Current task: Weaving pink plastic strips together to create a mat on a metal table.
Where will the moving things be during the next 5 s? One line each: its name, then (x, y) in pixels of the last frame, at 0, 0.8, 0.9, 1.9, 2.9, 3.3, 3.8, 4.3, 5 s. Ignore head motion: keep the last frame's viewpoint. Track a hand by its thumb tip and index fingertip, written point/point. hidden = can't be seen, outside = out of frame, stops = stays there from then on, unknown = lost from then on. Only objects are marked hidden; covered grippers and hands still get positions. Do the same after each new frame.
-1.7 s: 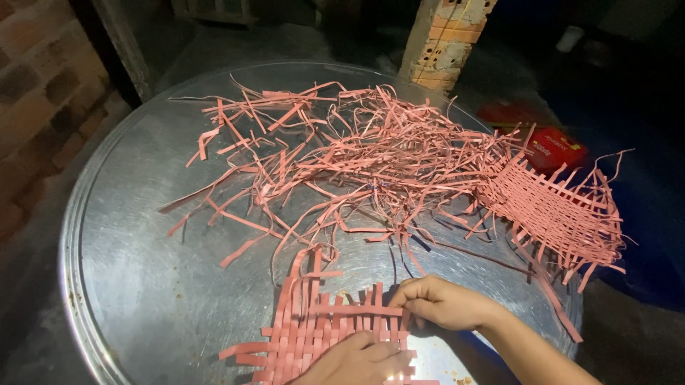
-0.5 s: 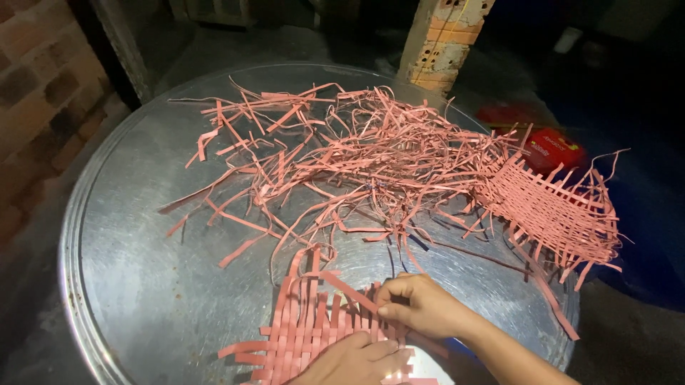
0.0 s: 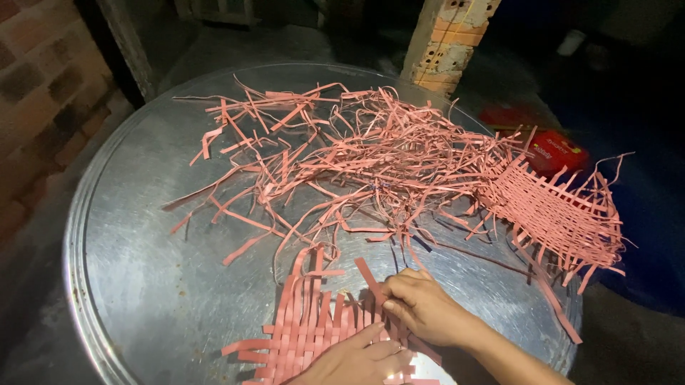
pink plastic strip: (381, 297) (388, 293) (390, 291) (346, 311) (337, 324) (341, 321) (338, 319) (336, 319) (332, 323)
left hand: (390, 371)/(411, 361) (389, 373)/(410, 357) (389, 372)/(410, 357) (390, 370)/(410, 360) (388, 380)/(406, 360) (393, 381)/(406, 367) (390, 378)/(407, 359) (392, 379)/(407, 355) (394, 371)/(394, 359)
right hand: (383, 303)/(391, 307) (391, 296)/(396, 304) (393, 294)/(398, 303) (394, 309)/(377, 300) (417, 318)/(418, 321) (431, 318)/(428, 322) (422, 321)/(426, 330) (417, 322)/(423, 328) (379, 312)/(371, 316)

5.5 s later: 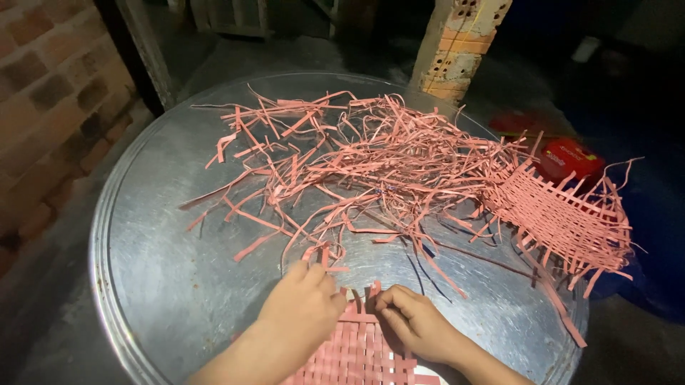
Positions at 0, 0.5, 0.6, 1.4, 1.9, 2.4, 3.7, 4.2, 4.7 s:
pink plastic strip: (356, 318) (370, 315) (372, 312) (392, 286) (385, 285) (346, 308) (305, 308) (352, 315) hidden
pink woven mat of wide strips: (340, 345) (342, 350) (342, 357) (325, 338) (325, 336) (324, 336) (341, 354) (344, 351) (336, 353)
left hand: (326, 313)/(330, 306) (359, 315)/(351, 303) (375, 320)/(375, 311) (369, 319)/(375, 287) (361, 309)/(370, 305) (367, 344)/(376, 326) (340, 336)/(348, 328) (313, 324)/(319, 316) (379, 317)/(373, 318)
right hand: (385, 307)/(384, 315) (373, 326)/(371, 312) (383, 328)/(381, 325) (384, 316)/(385, 318) (386, 312)/(386, 315) (382, 312)/(374, 309) (367, 316)/(360, 309) (360, 324)/(357, 309) (374, 319)/(382, 315)

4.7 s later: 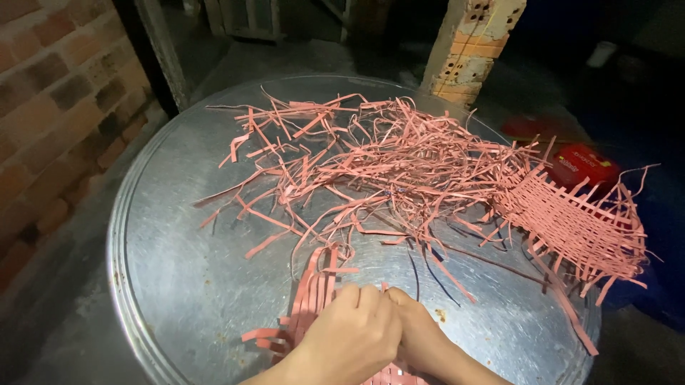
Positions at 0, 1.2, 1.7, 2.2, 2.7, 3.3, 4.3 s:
pink plastic strip: hidden (379, 295) (372, 299) (369, 305) stops
left hand: (386, 318)/(379, 318) (353, 332)/(351, 328) (351, 310)/(358, 309) (351, 326)/(357, 302) (353, 323)/(354, 319) (343, 312)/(354, 317) (356, 317)/(361, 316)
right hand: (381, 321)/(389, 317) (373, 319)/(370, 311) (373, 318)/(372, 313) (374, 319)/(374, 315) stops

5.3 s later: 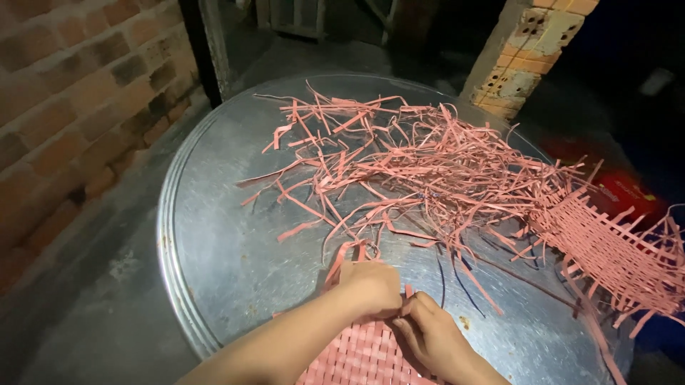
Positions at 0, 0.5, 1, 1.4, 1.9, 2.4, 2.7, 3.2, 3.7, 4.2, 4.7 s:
pink plastic strip: (394, 306) (394, 308) (395, 309) (394, 311) (393, 304) (379, 305) (338, 290) (319, 294) (315, 297) stops
left hand: (369, 308)/(376, 315) (390, 312)/(384, 304) (396, 319)/(394, 314) (395, 317)/(390, 314) (388, 305)/(377, 319) (393, 323)/(378, 331) (389, 319)/(384, 320) (381, 309)/(382, 319) (351, 311)/(361, 316) (379, 348)/(374, 316) (367, 325)/(374, 320)
right hand: (397, 319)/(397, 319) (397, 320)/(399, 316) (397, 318)/(402, 318) (396, 318)/(404, 318) (395, 318)/(395, 314) (397, 316)/(392, 312) (397, 316)/(391, 312) (400, 318)/(397, 318) (408, 311)/(402, 305) (410, 350)/(418, 329) (415, 351)/(422, 332)

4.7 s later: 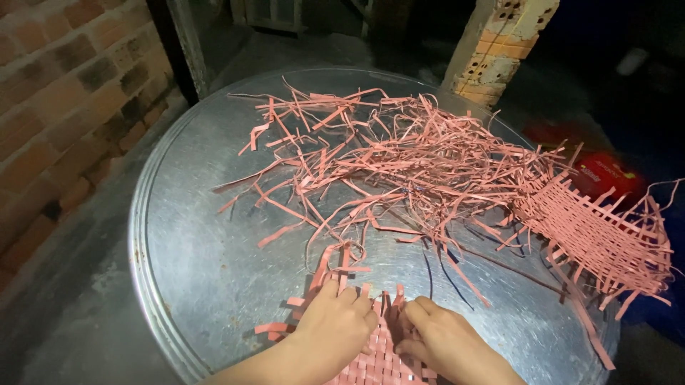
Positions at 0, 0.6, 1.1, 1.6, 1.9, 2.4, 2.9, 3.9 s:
pink plastic strip: (298, 303) (359, 316) (336, 312) (354, 309) (365, 307) (382, 304) (370, 308) (343, 315)
pink woven mat of wide strips: (358, 355) (348, 349) (335, 346) (335, 352) (332, 346) (336, 346) (339, 353) (337, 346)
left hand: (355, 327)/(361, 321) (332, 317)/(346, 309) (306, 312)/(305, 315) (403, 329)/(387, 319) (374, 322)/(381, 285) (351, 305)/(353, 309) (357, 323)/(352, 324) (317, 307)/(329, 319)
right hand: (404, 350)/(410, 330) (396, 326)/(402, 316) (370, 323)/(362, 316) (385, 322)/(369, 317) (370, 318)/(366, 317) (374, 315)/(372, 311) (376, 324)/(364, 318) (377, 310)/(365, 312)

